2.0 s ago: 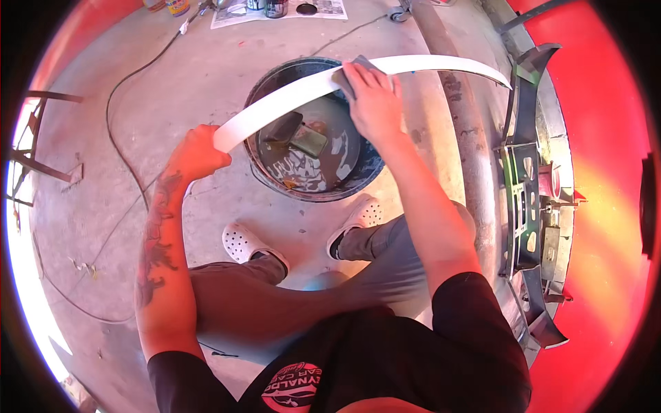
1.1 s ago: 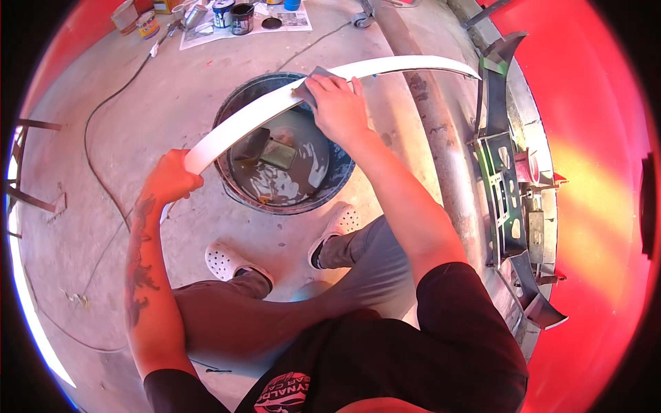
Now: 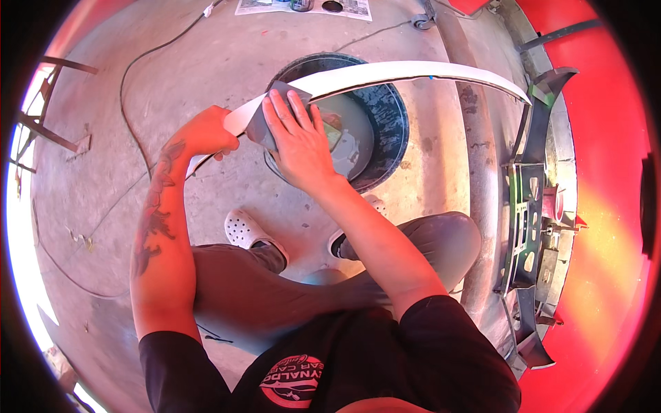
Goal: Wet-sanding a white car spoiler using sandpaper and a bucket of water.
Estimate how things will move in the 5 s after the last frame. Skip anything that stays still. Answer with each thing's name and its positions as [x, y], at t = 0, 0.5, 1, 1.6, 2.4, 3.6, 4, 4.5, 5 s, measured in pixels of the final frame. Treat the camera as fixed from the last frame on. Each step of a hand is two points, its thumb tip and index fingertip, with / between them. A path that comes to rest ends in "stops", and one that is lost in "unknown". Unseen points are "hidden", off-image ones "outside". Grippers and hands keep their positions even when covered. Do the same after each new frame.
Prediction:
gray sandpaper wrapped around a sponge: [275, 116] [263, 126] [295, 111] [362, 88] [438, 80] [444, 73] [428, 73] [451, 73] [447, 76]
left hand: [229, 146]/[232, 138] [224, 151]/[227, 145] [228, 150]/[229, 146] [223, 150]/[225, 144] [230, 147]/[231, 140] [249, 143]/[248, 135] stops
right hand: [277, 144]/[268, 101] [258, 160]/[259, 114] [283, 138]/[298, 94] [356, 106]/[367, 74] [435, 93]/[436, 70] [442, 73]/[443, 64] [429, 74]/[428, 59] [448, 72]/[447, 64] [442, 72]/[443, 64]

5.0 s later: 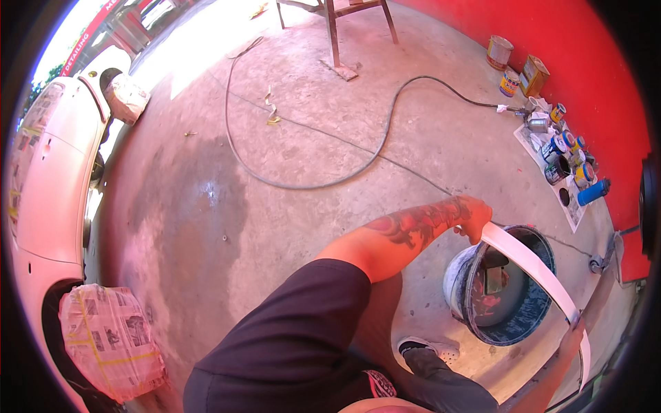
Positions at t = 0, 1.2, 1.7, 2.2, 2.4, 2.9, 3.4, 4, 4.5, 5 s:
gray sandpaper wrapped around a sponge: [576, 322] [567, 315] [556, 299] [536, 271] [554, 290] [513, 256] [506, 245] [535, 273] [538, 275] [530, 270]
right hand: [577, 317]/[582, 312] [567, 314]/[577, 302] [555, 299]/[565, 286] [534, 272]/[544, 259] [551, 292]/[562, 279] [507, 258]/[520, 243] [504, 248]/[515, 235] [523, 270]/[537, 256] [532, 273]/[546, 262] [524, 272]/[540, 257]

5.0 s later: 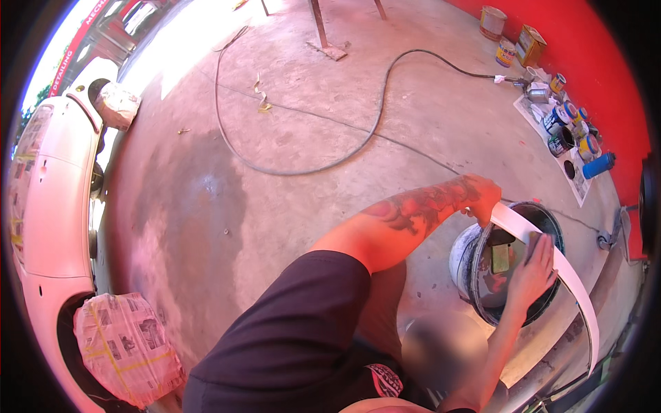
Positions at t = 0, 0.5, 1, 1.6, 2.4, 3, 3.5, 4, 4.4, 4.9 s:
gray sandpaper wrapped around a sponge: [535, 247] [513, 233] [509, 232] [514, 233] [493, 230] [494, 230] [546, 266] [545, 256] [547, 254] [561, 268]
left hand: [479, 224]/[477, 217] [482, 227]/[482, 219] [478, 226]/[477, 218] [478, 225]/[477, 218] [474, 216]/[472, 214] [471, 214]/[469, 209] [470, 211]/[470, 206] stops
right hand: [529, 250]/[545, 234] [507, 243]/[522, 218] [509, 236]/[523, 220] [515, 235]/[526, 221] [482, 244]/[493, 219] [480, 250]/[493, 221] [535, 280]/[557, 259] [543, 257]/[554, 248] [545, 259]/[552, 251] [552, 268]/[564, 259]

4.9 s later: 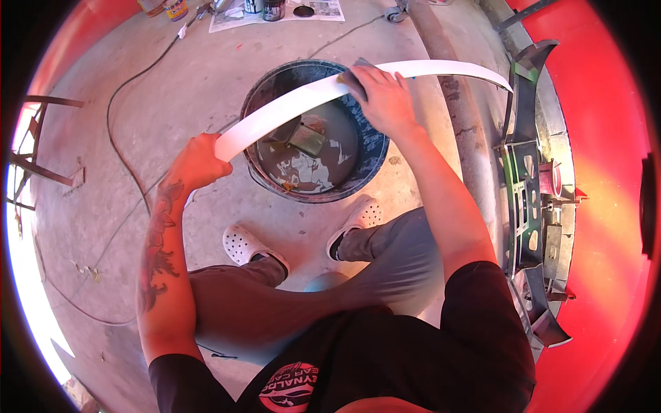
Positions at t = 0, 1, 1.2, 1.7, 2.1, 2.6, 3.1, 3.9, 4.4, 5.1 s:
gray sandpaper wrapped around a sponge: [357, 78] [415, 68] [395, 74] [327, 93] [316, 95] [257, 129] [294, 109] [253, 146] [272, 134] [331, 104]
right hand: [348, 90]/[351, 70] [405, 74]/[411, 58] [395, 84]/[398, 65] [340, 110]/[328, 84] [324, 115]/[315, 88] [268, 149]/[253, 124] [287, 138]/[281, 107] [258, 170]/[247, 141] [281, 155]/[271, 125] [317, 134]/[315, 98]

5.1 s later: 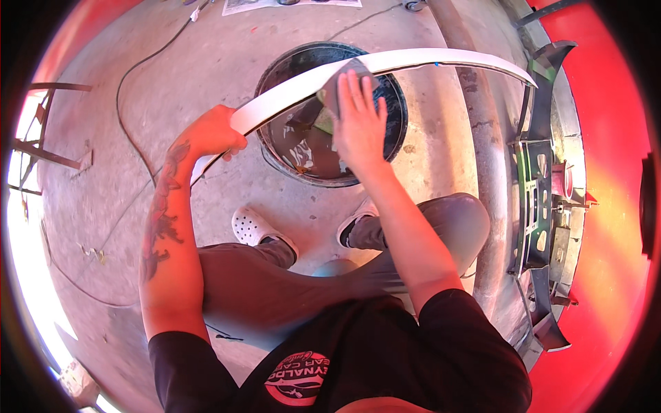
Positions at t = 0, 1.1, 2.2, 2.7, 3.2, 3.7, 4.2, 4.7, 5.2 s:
gray sandpaper wrapped around a sponge: [346, 88] [397, 65] [447, 62] [373, 63] [355, 72] [312, 84] [385, 62] [446, 62] [455, 62]
right hand: [331, 118]/[329, 82] [396, 75]/[407, 54] [448, 72]/[444, 54] [369, 84]/[364, 60] [351, 88]/[347, 66] [313, 102]/[315, 77] [380, 77]/[379, 56] [431, 64]/[441, 53] [443, 64]/[448, 57]

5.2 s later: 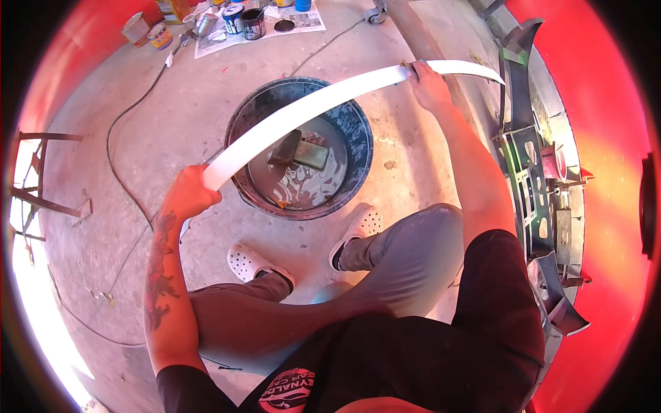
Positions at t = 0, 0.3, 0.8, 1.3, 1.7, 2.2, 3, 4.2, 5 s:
white car spoiler: [330, 96] [324, 92] [323, 94] [317, 95] [311, 98] [319, 95] [326, 85] [282, 112] [293, 108]
gray sandpaper wrapped around a sponge: [415, 70] [318, 108] [351, 91] [342, 93] [277, 132] [312, 105] [325, 94] [308, 157] [224, 205]
left hand: [212, 193]/[211, 179] [209, 196]/[209, 186] [206, 198]/[207, 191] [207, 196]/[208, 191] [210, 196]/[212, 189] [232, 194]/[218, 177] [237, 180]/[220, 160] [208, 191]/[220, 200] [209, 175]/[232, 187]
right hand: [403, 74]/[408, 66] [321, 129]/[318, 101] [347, 111]/[355, 77] [332, 112]/[343, 79] [280, 155]/[272, 122] [313, 127]/[314, 94] [323, 112]/[328, 87] [310, 164]/[312, 151] [244, 209]/[212, 192]

